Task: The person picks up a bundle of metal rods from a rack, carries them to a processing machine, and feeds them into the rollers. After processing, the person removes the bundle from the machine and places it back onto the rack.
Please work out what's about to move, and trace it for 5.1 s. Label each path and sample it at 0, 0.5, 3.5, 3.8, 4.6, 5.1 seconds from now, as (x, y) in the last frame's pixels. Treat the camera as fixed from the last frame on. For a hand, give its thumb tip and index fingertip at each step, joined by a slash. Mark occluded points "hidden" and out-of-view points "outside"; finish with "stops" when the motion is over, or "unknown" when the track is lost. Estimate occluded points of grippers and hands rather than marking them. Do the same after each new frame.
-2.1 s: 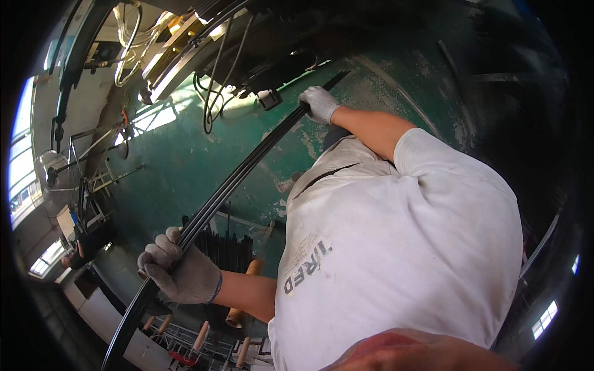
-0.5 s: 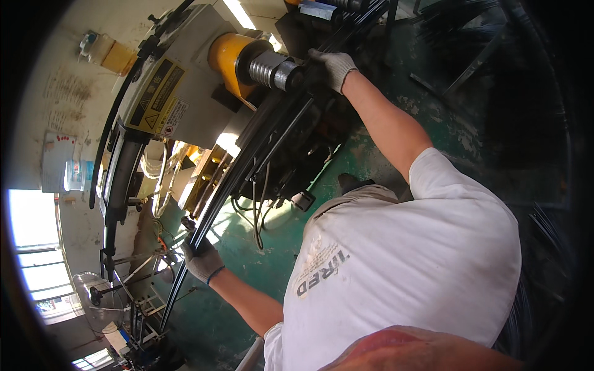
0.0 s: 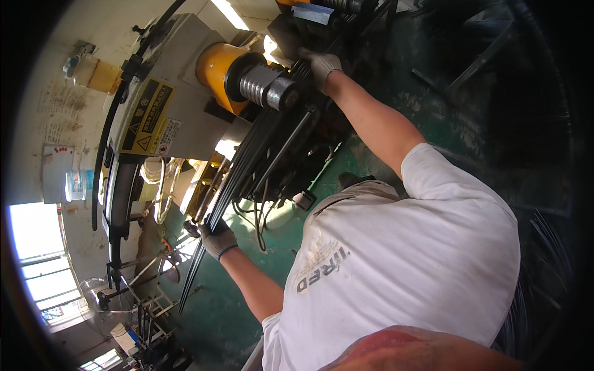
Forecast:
bundle of dark metal rods: (281, 97) (275, 115) (304, 62) stops
left hand: (198, 224)/(200, 220) (202, 216)/(204, 206) (262, 217)/(266, 209) (252, 196)/(255, 189) (254, 213)/(259, 213) (275, 195)/(280, 190)
right hand: (303, 47)/(303, 55) (296, 75)/(299, 64) (354, 126)/(357, 123) (363, 128)/(367, 125) (410, 13)/outside outside

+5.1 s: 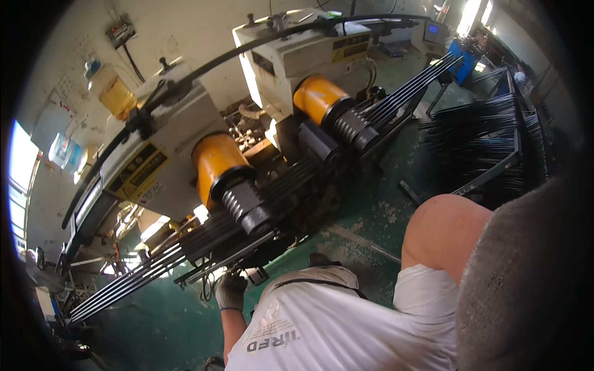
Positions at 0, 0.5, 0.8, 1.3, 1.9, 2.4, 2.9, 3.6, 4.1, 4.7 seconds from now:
bundle of dark metal rods: (292, 181) (292, 181) (292, 181) (283, 181) (293, 185) (291, 184) (295, 185) (295, 183) (294, 180) (321, 302)
left hand: (228, 277)/(234, 274) (209, 280)/(213, 278) (157, 277)/(163, 270) (58, 167)/(66, 134) (120, 85)/(123, 64) (120, 82)/(119, 59) (96, 98)/(94, 73) (108, 140)/(104, 119) (127, 110)/(118, 101) outside
right hand: (450, 216)/(449, 168) (429, 174)/(420, 137) (325, 192)/(320, 184) (280, 166)/(278, 160) (283, 170)/(281, 162) (283, 170)/(282, 162) (285, 173)/(287, 165) (287, 177)/(285, 173) (290, 173)/(287, 170) (321, 235)/(317, 227)

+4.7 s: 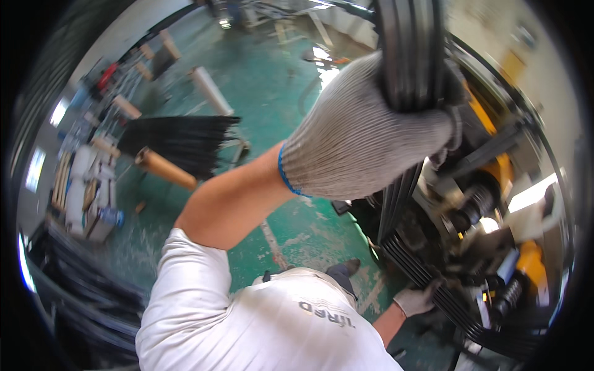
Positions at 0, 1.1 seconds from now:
bundle of dark metal rods: (427, 281) (95, 355)
left hand: (451, 120)/(451, 119) outside

